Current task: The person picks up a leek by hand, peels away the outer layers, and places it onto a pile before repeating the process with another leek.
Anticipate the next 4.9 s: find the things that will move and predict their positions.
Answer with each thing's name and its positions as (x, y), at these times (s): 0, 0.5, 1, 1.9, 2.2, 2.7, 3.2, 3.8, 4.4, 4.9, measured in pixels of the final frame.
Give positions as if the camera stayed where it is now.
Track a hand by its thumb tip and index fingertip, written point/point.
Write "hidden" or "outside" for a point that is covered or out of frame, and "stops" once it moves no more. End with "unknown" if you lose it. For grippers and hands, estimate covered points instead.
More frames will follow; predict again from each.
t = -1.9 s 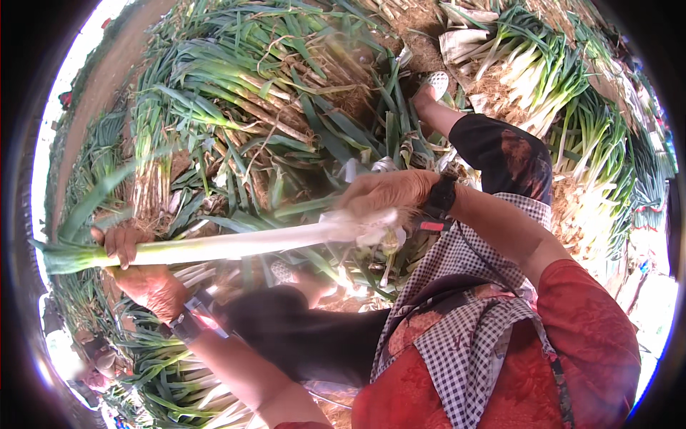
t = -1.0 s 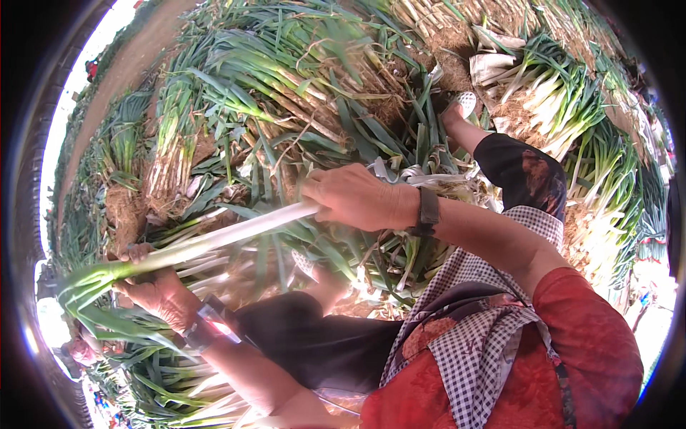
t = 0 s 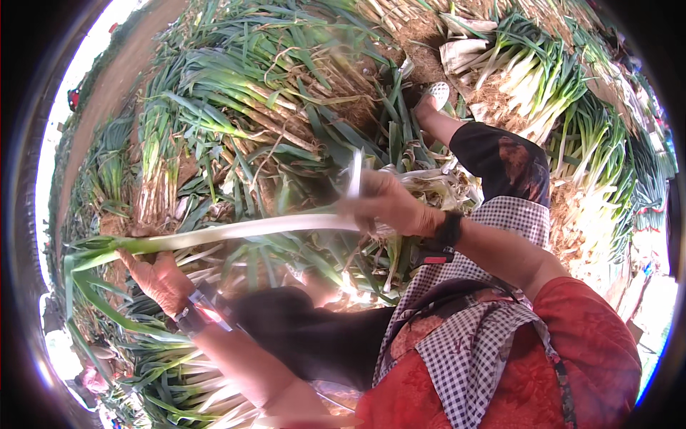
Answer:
leek with white stalk and green leaves: (214, 233) (204, 221) (154, 284) hidden hidden hidden hidden hidden hidden hidden
leek with white stalk and green leaves: hidden hidden hidden hidden (258, 129) (245, 162) (268, 165) (242, 182) (260, 163) (243, 167)
left hand: (119, 245)/(129, 234) (142, 232)/(155, 209) (126, 261)/(132, 260) (196, 224)/(197, 203) (285, 218)/(291, 202) (278, 204)/(285, 192) (256, 180)/(262, 179) (210, 169)/(217, 160) (231, 151)/(247, 123) (207, 159)/(214, 122)
right hand: (350, 213)/(351, 208) (360, 219)/(354, 202) (346, 266)/(326, 249) (333, 196)/(336, 193) (313, 145)/(315, 134) (339, 237)/(335, 238) (364, 242)/(371, 242) (283, 187)/(287, 185) (328, 169)/(324, 175) (304, 207)/(305, 183)

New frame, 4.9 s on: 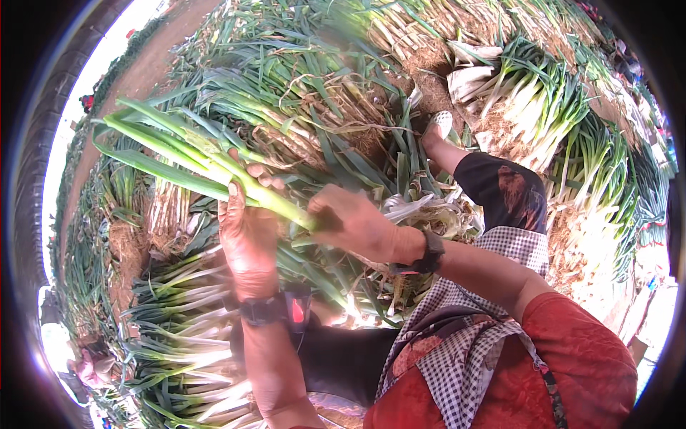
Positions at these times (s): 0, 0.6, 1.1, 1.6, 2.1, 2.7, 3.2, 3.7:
leek with white stalk and green leaves: (263, 196) (254, 193) (216, 222) (231, 211) (226, 235) (233, 223) (236, 233) (228, 190)
left hand: (230, 187)/(236, 152) (216, 185)/(214, 155) (143, 234)/(143, 201) (191, 204)/(207, 188) (155, 216)/(162, 197) (179, 204)/(184, 206) (162, 223)/(175, 218) (230, 184)/(230, 181)
right hand: (317, 236)/(319, 214) (351, 278)/(347, 276) (330, 255)/(329, 242) (332, 220)/(334, 217) (386, 234)/(381, 225) (333, 246)/(336, 237) (393, 230)/(395, 219) (345, 277)/(344, 267)

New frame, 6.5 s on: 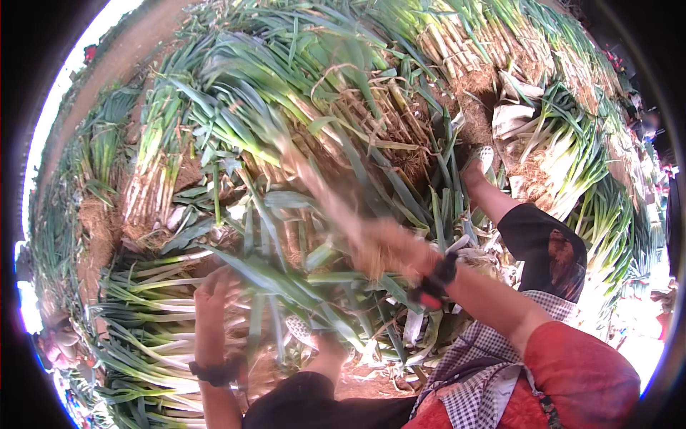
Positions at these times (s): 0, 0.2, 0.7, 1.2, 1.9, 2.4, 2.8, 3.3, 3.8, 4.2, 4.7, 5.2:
thick leek with broad green leaves: (292, 159) (330, 211) (354, 208) (364, 197) (380, 201) (301, 206) (300, 140) (333, 158) (324, 227) (324, 264) (306, 303) (309, 303)
left hand: (226, 275)/(230, 268) (262, 265)/(267, 258) (327, 205)/(328, 200) (336, 208)/(332, 190) (335, 181)/(375, 167) (282, 206)/(301, 178) (384, 276)/(377, 261) (386, 289)/(397, 289) (198, 269)/(235, 177) (292, 266)/(266, 224) (305, 272)/(287, 243) (295, 263)/(274, 243)
right hand: (369, 259)/(349, 245) (385, 323)/(381, 329) (442, 345)/(437, 330) (458, 339)/(446, 335) (470, 357)/(469, 356) (450, 321)/(452, 310) (471, 292)/(477, 276) (460, 299)/(467, 283) (441, 325)/(442, 307) (377, 322)/(362, 311) (388, 342)/(372, 331) (386, 341)/(380, 326)

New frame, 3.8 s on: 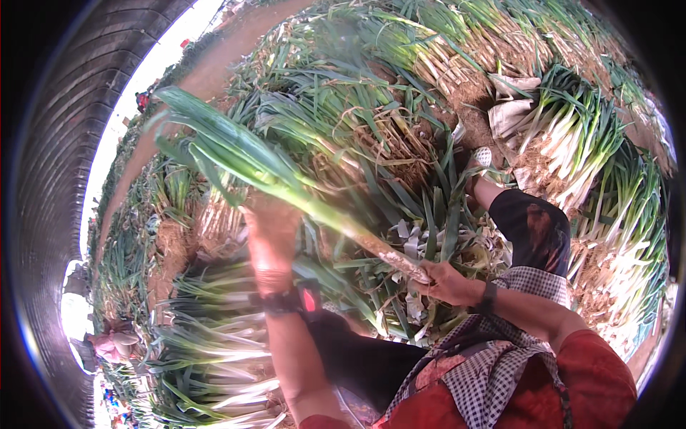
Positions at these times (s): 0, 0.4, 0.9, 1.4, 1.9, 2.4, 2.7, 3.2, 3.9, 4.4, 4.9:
thick leek with broad green leaves: (305, 202) (306, 220) (301, 245) (304, 247) (284, 251) (286, 253) (286, 253) (285, 261) (280, 263) (278, 261) (279, 257)
left hand: (246, 205)/(267, 183) (291, 220)/(284, 206) (296, 222)/(292, 213) (294, 221)/(288, 215) (255, 224)/(253, 215) (246, 235)/(257, 215) (242, 237)/(260, 217) (222, 251)/(248, 231) (219, 246)/(234, 242) (201, 259)/(215, 253) (204, 253)/(226, 243)
right hand: (416, 287)/(418, 273) (337, 255)/(322, 242) (362, 287)/(349, 277) (362, 287)/(355, 274) (387, 313)/(388, 308) (339, 268)/(341, 262) (327, 273)/(329, 260) (355, 267)/(358, 266) (359, 243)/(358, 256) (376, 251)/(376, 233) (355, 284)/(357, 273)

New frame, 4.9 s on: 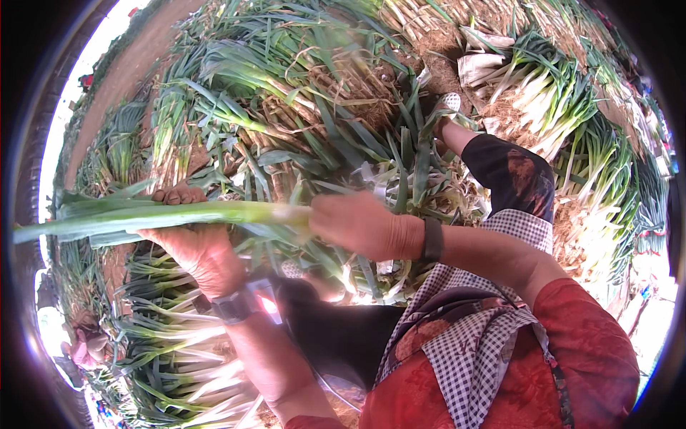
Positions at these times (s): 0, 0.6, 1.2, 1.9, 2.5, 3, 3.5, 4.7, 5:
thick leek with broad green leaves: (225, 211) (210, 234) (217, 204) (213, 201) (216, 197) (221, 210) (222, 220) (222, 207) (231, 205)
left hand: (131, 221)/(158, 202) (103, 279)/(114, 199) (123, 230)/(149, 160) (127, 221)/(169, 144) (140, 210)/(180, 148) (147, 205)/(165, 185) (120, 236)/(130, 206) (127, 215)/(160, 155) (151, 197)/(180, 159)
right hand: (323, 237)/(324, 222) (389, 223)/(388, 215) (300, 223)/(301, 195) (299, 229)/(302, 209) (304, 230)/(296, 215) (333, 269)/(330, 267) (361, 235)/(362, 226) (338, 201)/(338, 197) (329, 218)/(333, 211)

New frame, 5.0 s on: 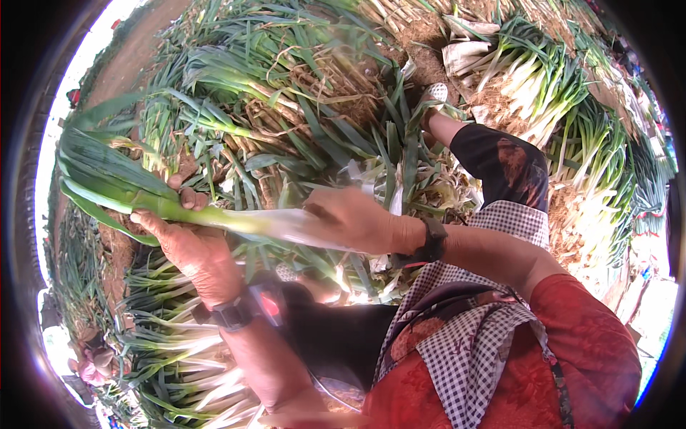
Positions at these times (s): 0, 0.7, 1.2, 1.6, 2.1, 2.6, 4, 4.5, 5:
thick leek with broad green leaves: (214, 218) (205, 233) (205, 242) (192, 243) (193, 250) (203, 246) (205, 227) (200, 241) (272, 206)
left hand: (135, 217)/(162, 175) (108, 279)/(120, 217) (111, 316)/(117, 268) (113, 292)/(122, 250) (106, 290)/(101, 247) (104, 285)/(106, 254) (163, 245)/(149, 243) (137, 252)/(149, 238) (291, 212)/(288, 203)
right hand: (314, 222)/(318, 215) (358, 148)/(352, 161) (361, 162)/(360, 143) (321, 208)/(323, 196) (326, 198)/(338, 190) (380, 211)/(377, 192) (346, 188)/(341, 180) (369, 178)/(356, 165) (350, 280)/(339, 272)

